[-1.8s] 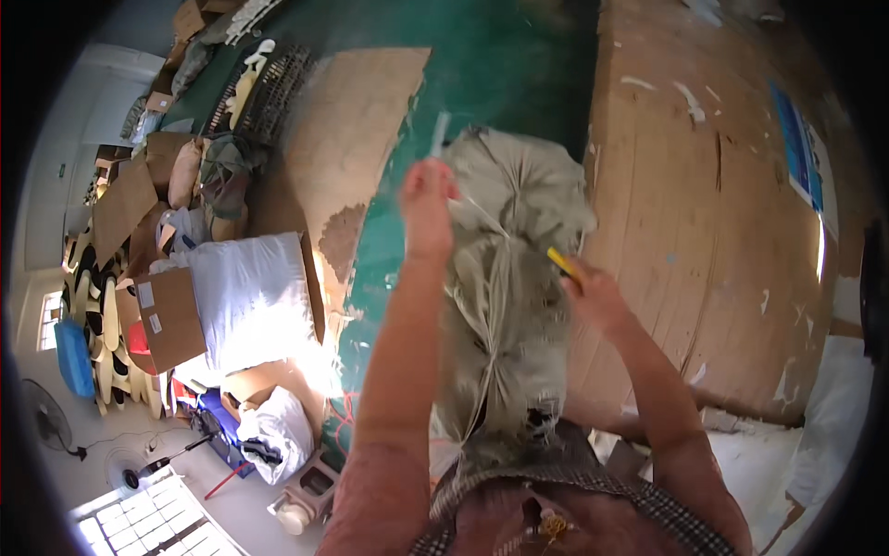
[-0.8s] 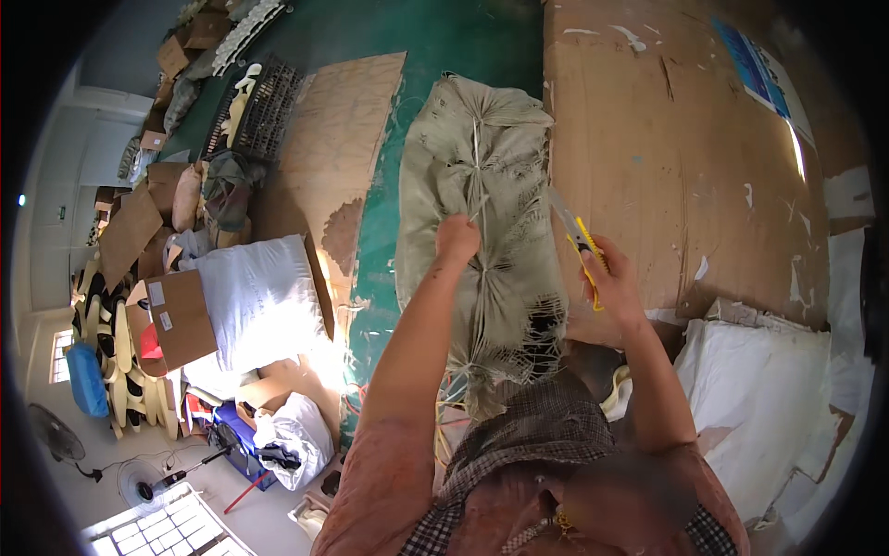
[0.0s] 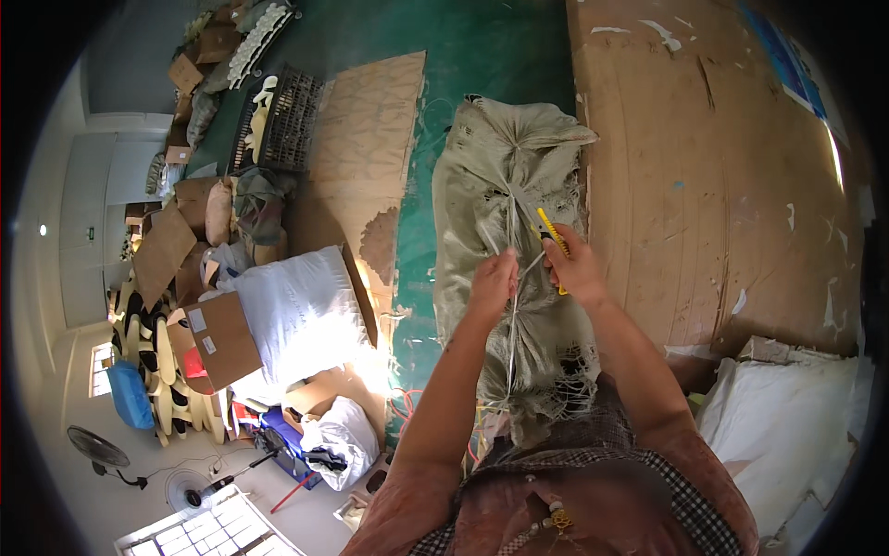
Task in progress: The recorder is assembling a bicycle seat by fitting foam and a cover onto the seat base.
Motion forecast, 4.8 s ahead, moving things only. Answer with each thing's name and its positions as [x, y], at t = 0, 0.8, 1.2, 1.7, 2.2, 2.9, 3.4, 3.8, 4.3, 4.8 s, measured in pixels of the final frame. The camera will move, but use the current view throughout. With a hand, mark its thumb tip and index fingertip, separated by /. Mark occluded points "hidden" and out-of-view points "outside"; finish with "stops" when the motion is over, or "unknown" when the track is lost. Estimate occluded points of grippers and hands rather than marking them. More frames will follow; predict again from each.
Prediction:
yellow utility knife: [551, 236] [515, 254] [565, 279] [540, 336] [533, 377] [556, 408] [503, 431] [567, 425] [608, 388] [659, 355]
green woven sack: [514, 250] [514, 250] [514, 250] [514, 250] [514, 250] [514, 250] [514, 250] [507, 293] [502, 339] [535, 315]
white plastic tie strips: [506, 256] [489, 270] [448, 316] [460, 334] [338, 351] [426, 391] [421, 447] [390, 464] [532, 392] [321, 461]
left hand: [512, 248]/[513, 278] [502, 262]/[502, 284] [459, 322]/[463, 342] [463, 332]/[466, 354] [363, 341]/[374, 362] [442, 392]/[452, 387] [436, 452]/[447, 452] [402, 473]/[415, 470] [543, 406]/[541, 413] [332, 443]/[345, 450]
right hand: [546, 241]/[548, 231] [513, 265]/[515, 258] [558, 298]/[561, 283] [525, 376]/[535, 358] [535, 414]/[541, 401] [547, 453]/[554, 433] [499, 472]/[498, 456] [567, 453]/[564, 442] [581, 424]/[588, 412] [656, 379]/[668, 372]

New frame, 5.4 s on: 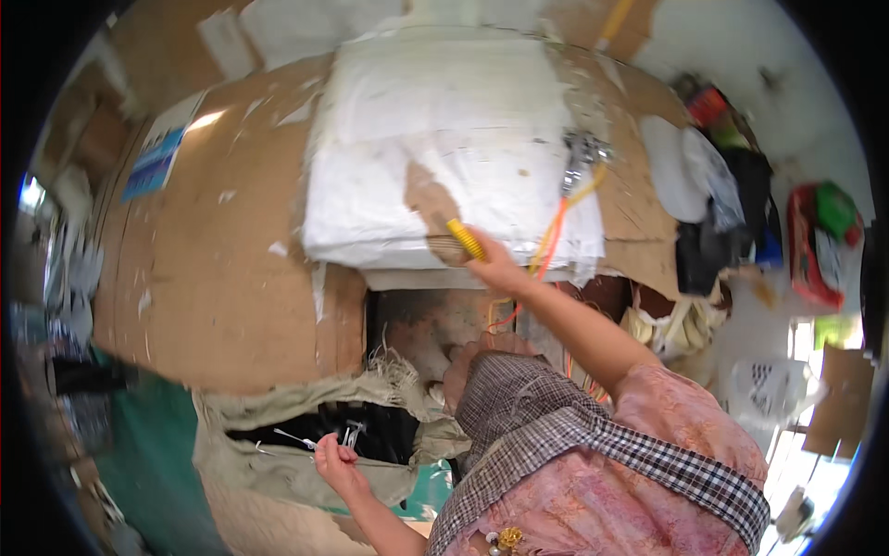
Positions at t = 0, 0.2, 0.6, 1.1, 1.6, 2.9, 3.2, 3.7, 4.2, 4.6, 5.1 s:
yellow utility knife: [464, 239] [595, 185] [625, 207] stops
white plastic tie strips: [317, 443] [320, 400] [561, 292] [720, 322] hidden hidden hidden hidden hidden hidden hidden
left hand: [328, 437]/[331, 439] [337, 394]/[339, 395] [581, 287]/[583, 274] [726, 327]/[718, 319] [712, 333]/[705, 329] [637, 340]/[632, 333] [632, 333]/[627, 328] [615, 344]/[613, 344] [568, 372]/[556, 365] [369, 425]/[367, 421] [377, 455]/[366, 446]
right hand: [469, 261]/[461, 228] [600, 200]/[619, 173] [584, 325]/[591, 291] [727, 326]/[727, 321] [813, 443]/[814, 438] [799, 403]/[801, 396] [800, 399]/[799, 405] [779, 437]/[783, 437] [772, 331]/[773, 324] [631, 354]/[627, 343] [460, 435]/[457, 429]

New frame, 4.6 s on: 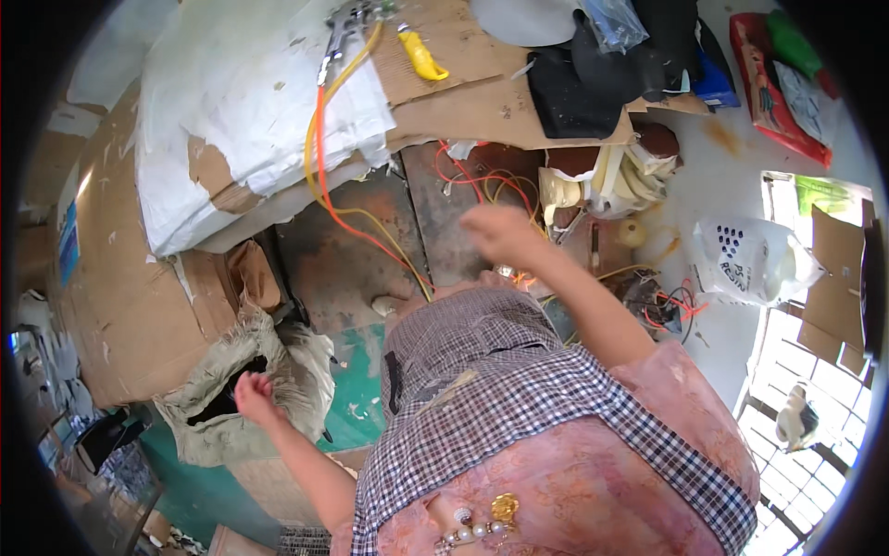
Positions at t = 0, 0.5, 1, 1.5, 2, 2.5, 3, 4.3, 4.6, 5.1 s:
green woven sack: [247, 389] [235, 392] [258, 390] hidden hidden hidden hidden [438, 301] hidden hidden
white foam bicycle saddle: [783, 267] [783, 267] [783, 267] [783, 267] [792, 272] [831, 315] [802, 245] [216, 121] [216, 121] hidden
left hand: [244, 376]/[244, 372] [289, 395]/[281, 389] [257, 414]/[259, 415] [465, 224]/[464, 220] [529, 214]/[526, 212] [630, 210]/[627, 208] [747, 235]/[740, 215] [401, 175]/[398, 153] [506, 241]/[505, 228] [509, 247]/[507, 236]
right hand: [473, 235]/[462, 222] [303, 369]/[302, 363] [461, 262]/[457, 263] [623, 283]/[623, 279] [759, 283]/[772, 296] [784, 337]/[797, 349] [763, 302]/[758, 270] [582, 240]/[576, 239] [587, 221]/[584, 221] [589, 198]/[587, 198]

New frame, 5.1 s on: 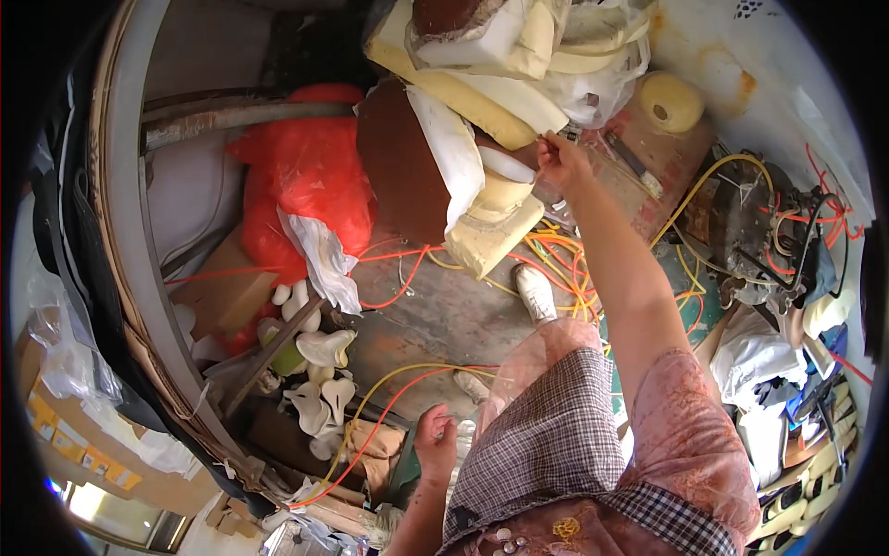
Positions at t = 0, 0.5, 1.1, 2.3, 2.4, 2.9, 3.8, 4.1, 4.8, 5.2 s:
stack of foam sheets with brown top: [493, 42] [493, 42] [485, 47] [484, 29] [489, 28] [500, 31] [521, 35] stops
left hand: [452, 422]/[442, 408] [464, 410]/[457, 396] [403, 95]/[393, 84] [385, 29]/[389, 36] [390, 30]/[392, 37] [399, 36]/[389, 44] [394, 35]/[395, 37] [392, 41]/[383, 41] [396, 36]/[395, 37] [401, 38]/[397, 40]
right hand: [545, 131]/[542, 138] [547, 130]/[546, 137] [466, 85]/[483, 73] [460, 73]/[466, 71] [462, 74]/[468, 71] [463, 76]/[468, 75] [465, 80]/[470, 78] [462, 147]/[464, 142] [392, 28]/[391, 34] [396, 25]/[393, 21]

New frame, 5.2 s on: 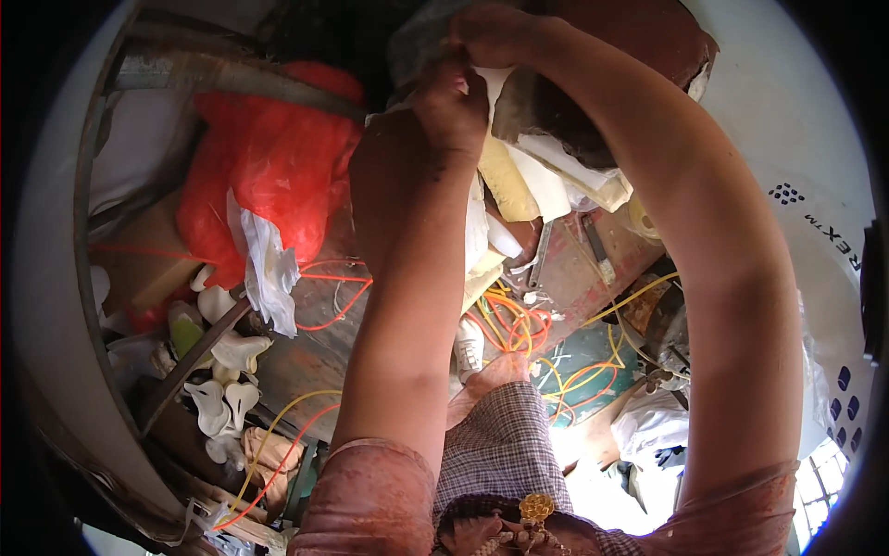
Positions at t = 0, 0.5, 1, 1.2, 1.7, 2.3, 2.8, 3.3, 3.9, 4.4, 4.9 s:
white foam bicycle saddle: hidden hidden hidden hidden hidden [152, 496] [152, 496] [152, 496] [152, 496] [152, 496] [152, 522]
small foam scrap: hidden hidden hidden hidden hidden [479, 422] outside outside outside [182, 544] [148, 513]
right hand: [472, 49]/[467, 42] [464, 67]/[460, 53] [453, 73]/[462, 55] [446, 74]/[465, 60] [459, 63]/[444, 57] [487, 417]/[472, 413] outside outside outside [187, 546]/[181, 545] [147, 514]/[148, 511]

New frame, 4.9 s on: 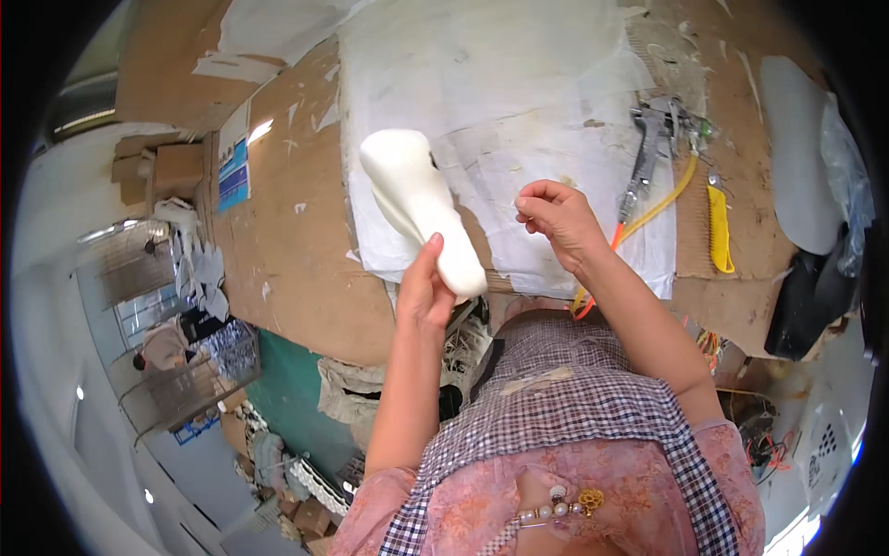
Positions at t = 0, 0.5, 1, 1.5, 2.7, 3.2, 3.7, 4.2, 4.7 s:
white foam bicycle saddle: [417, 206] [445, 247] [447, 264] [446, 272] [522, 196] [689, 272] hidden hidden hidden
small foam scrap: [520, 203] [469, 198] [467, 211] [466, 209] hidden hidden hidden hidden hidden
left hand: [436, 235]/[446, 229] [451, 286]/[479, 274] [455, 294]/[485, 282] [458, 297]/[492, 284] [466, 178]/[459, 185] [673, 365]/[665, 365] [805, 251]/[804, 249] [808, 270]/[809, 260] [811, 270]/[808, 263]
right hand: [518, 200]/[521, 199] [471, 195]/[474, 196] [470, 211]/[475, 208] [466, 211]/[470, 208] [689, 398]/[688, 395] [748, 361]/[745, 358] [793, 298]/[794, 296] [783, 294]/[784, 290] [777, 294]/[778, 290]

